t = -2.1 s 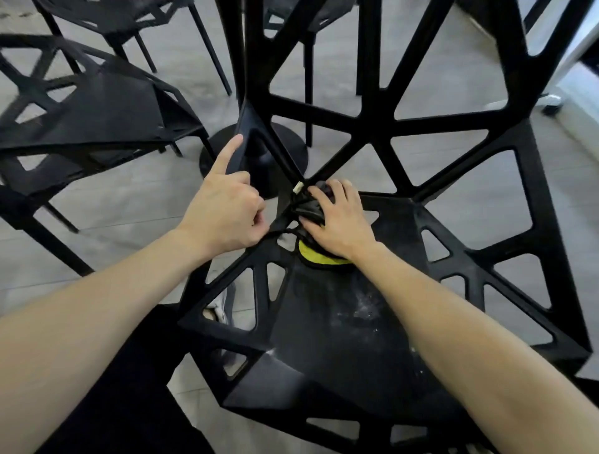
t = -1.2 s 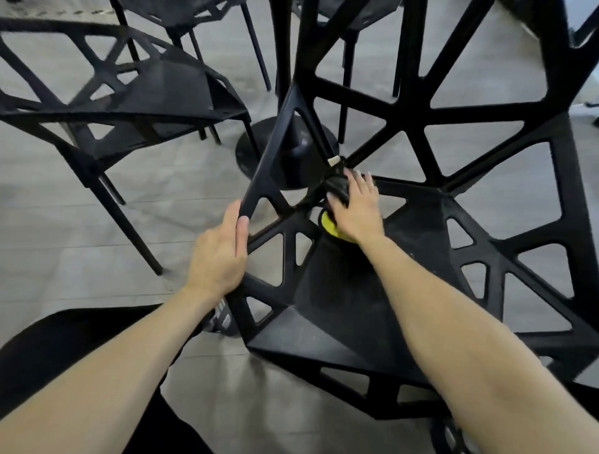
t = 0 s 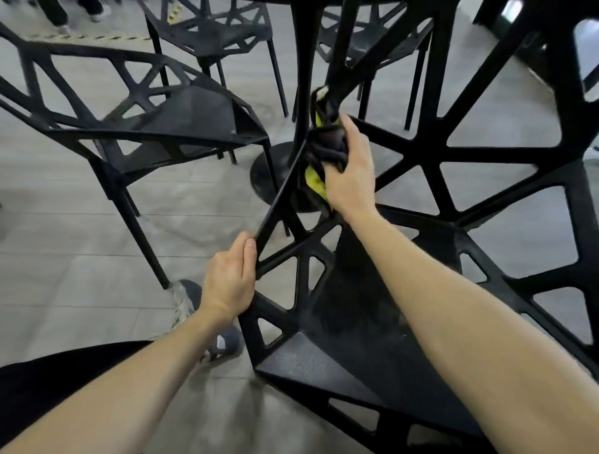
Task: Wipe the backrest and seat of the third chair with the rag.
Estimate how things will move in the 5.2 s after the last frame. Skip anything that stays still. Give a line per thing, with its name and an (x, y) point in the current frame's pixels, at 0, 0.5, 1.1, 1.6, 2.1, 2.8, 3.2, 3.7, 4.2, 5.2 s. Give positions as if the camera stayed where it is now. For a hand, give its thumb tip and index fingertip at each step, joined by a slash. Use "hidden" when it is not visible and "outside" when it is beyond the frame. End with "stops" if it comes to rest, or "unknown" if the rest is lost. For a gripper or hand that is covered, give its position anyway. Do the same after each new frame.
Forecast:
gray and yellow rag: (324, 154) (311, 116) (309, 243) (326, 245) (325, 265) (360, 230) (336, 220) (327, 251) (290, 241) (289, 211)
left hand: (248, 238)/(251, 254) (252, 240)/(252, 257) (248, 239)/(250, 257) (250, 238)/(250, 254) (249, 237)/(249, 255) (264, 220)/(259, 239) (246, 252)/(271, 234) (248, 250)/(270, 226) (247, 253)/(264, 237) (230, 271)/(240, 264)
right hand: (325, 163)/(334, 114) (300, 124)/(312, 105) (309, 261)/(304, 235) (318, 256)/(323, 238) (301, 274)/(305, 252) (350, 247)/(369, 219) (329, 232)/(344, 203) (367, 224)/(386, 197) (280, 251)/(292, 230) (289, 213)/(293, 194)

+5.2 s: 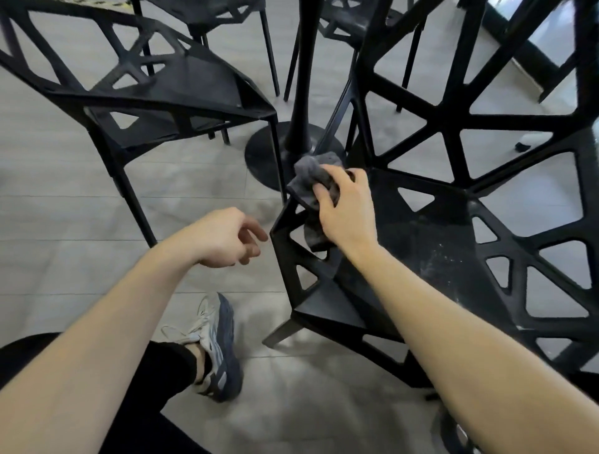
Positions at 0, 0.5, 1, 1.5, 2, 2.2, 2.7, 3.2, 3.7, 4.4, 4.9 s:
gray and yellow rag: (315, 185) (320, 229) (334, 216) (306, 280) (324, 281) (341, 218) (296, 278) (286, 234) (366, 229) (461, 229) (551, 214)
left hand: (255, 248)/(264, 241) (254, 219)/(273, 223) (260, 224)/(275, 229) (263, 221)/(276, 227) (277, 215)/(270, 224) (273, 216)/(269, 222) (264, 214)/(266, 224) (250, 212)/(268, 224) (339, 182)/(320, 195) (456, 197)/(433, 197) (489, 118)/(460, 189)
right hand: (316, 188)/(318, 168) (323, 241)/(316, 217) (337, 219)/(327, 196) (307, 290)/(304, 257) (324, 275)/(331, 237) (340, 212)/(358, 198) (294, 292)/(300, 253) (288, 225)/(306, 212) (370, 205)/(386, 196) (486, 180)/(486, 182) outside

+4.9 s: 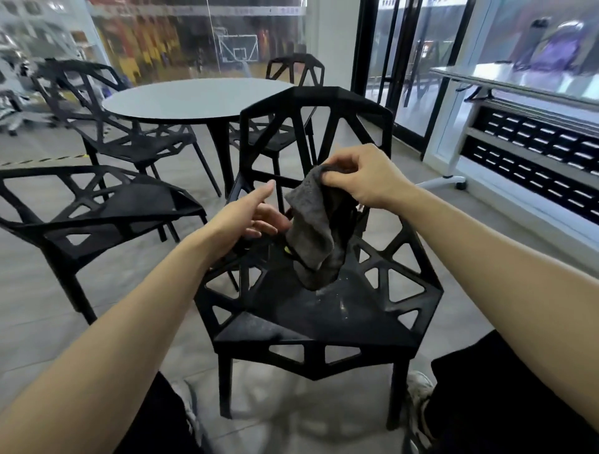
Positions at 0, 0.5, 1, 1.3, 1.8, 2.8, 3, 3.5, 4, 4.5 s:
gray and yellow rag: (318, 225) (281, 236) (278, 269) (319, 261) (310, 252) (332, 272) (326, 279) (330, 273) (325, 293) (319, 322)
left hand: (276, 186)/(287, 225) (312, 193)/(315, 194) (270, 206)/(249, 206) (287, 243)/(304, 282) (285, 222)/(296, 225) (283, 296)/(288, 255) (285, 294)/(288, 250) (280, 296)/(285, 255) (228, 363)/(252, 283) (231, 356)/(239, 289)
right hand: (323, 177)/(319, 178) (323, 229)/(306, 212) (286, 219)/(278, 224) (318, 231)/(304, 231) (315, 201)/(319, 211) (318, 274)/(322, 259) (320, 280)/(320, 258) (316, 269)/(328, 248) (304, 293)/(313, 271) (290, 324)/(306, 299)

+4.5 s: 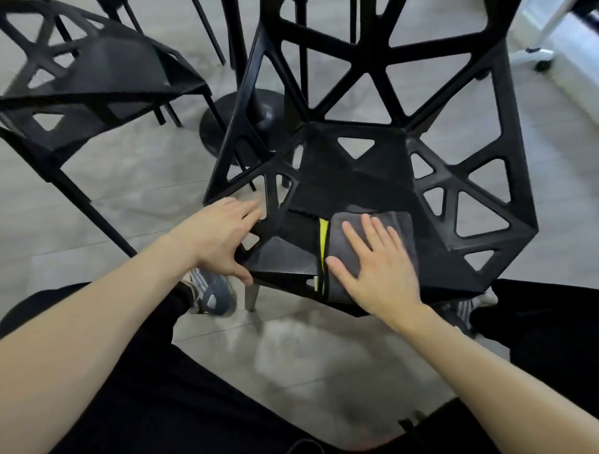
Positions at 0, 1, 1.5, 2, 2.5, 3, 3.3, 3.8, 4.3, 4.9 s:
gray and yellow rag: (365, 255) (390, 224) (393, 219) (399, 227) (393, 221) (324, 226) (468, 202) (488, 190) (424, 211) (393, 129)
left hand: (261, 288)/(265, 207) (266, 242)/(283, 191) (283, 247)/(285, 183) (293, 244)/(289, 172) (295, 247)/(291, 180) (279, 256)/(275, 193) (293, 259)/(281, 177) (359, 250)/(349, 171) (343, 231)/(350, 178) (330, 207)/(332, 138)
right hand: (330, 256)/(348, 224) (354, 233)/(379, 201) (366, 233)/(390, 197) (375, 260)/(383, 209) (373, 234)/(375, 202) (301, 252)/(297, 215) (433, 207)/(441, 193) (470, 196)/(476, 178) (403, 213)/(403, 191) (366, 133)/(379, 112)

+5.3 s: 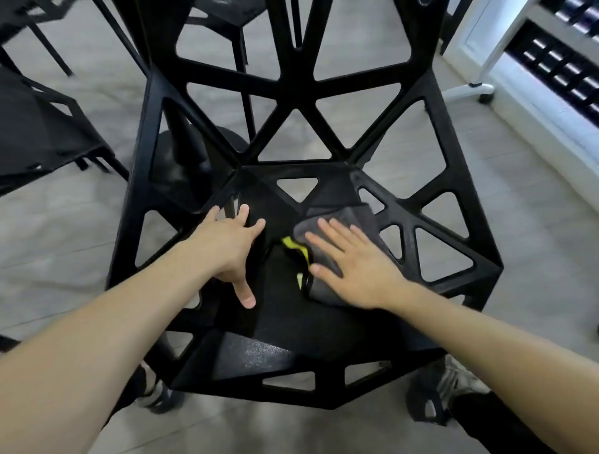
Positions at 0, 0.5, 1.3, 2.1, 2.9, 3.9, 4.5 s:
gray and yellow rag: (335, 251) (378, 283) (355, 191) (451, 258) (440, 253) (344, 215) (353, 232)
left hand: (260, 311)/(263, 212) (258, 314)/(281, 215) (253, 309)/(296, 221) (300, 345)/(327, 242) (306, 349)/(331, 243) (225, 263)/(248, 257) (194, 296)/(207, 298)
right hand: (312, 264)/(308, 228) (353, 297)/(348, 260) (340, 202)/(347, 176) (448, 281)/(443, 251) (424, 252)/(439, 264) (333, 217)/(336, 208) (326, 248)/(340, 215)

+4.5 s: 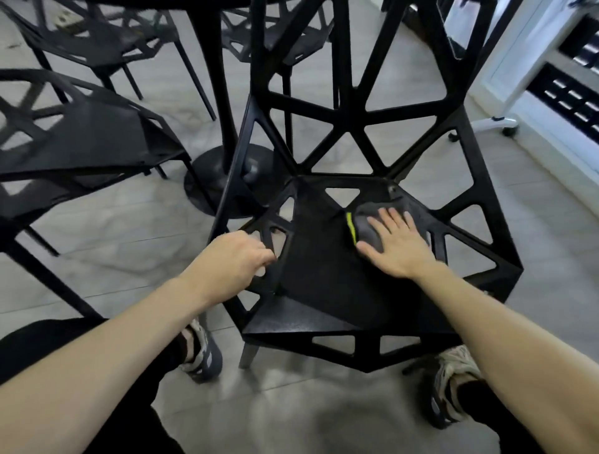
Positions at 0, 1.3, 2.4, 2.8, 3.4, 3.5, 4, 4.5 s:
gray and yellow rag: (382, 229) (298, 258) (279, 298) (428, 295) (299, 308) (304, 310) (240, 268) (344, 327)
left hand: (256, 264)/(265, 267) (240, 241)/(248, 221) (248, 252)/(240, 259) (280, 315)/(259, 269) (246, 322)/(193, 238) (230, 302)/(191, 233) (186, 262)/(203, 236) (211, 296)/(213, 267)
right hand: (359, 239)/(370, 217) (280, 280)/(280, 248) (245, 311)/(278, 269) (405, 300)/(424, 279) (270, 324)/(291, 286) (276, 326)/(295, 283) (209, 288)/(234, 246) (333, 364)/(331, 296)

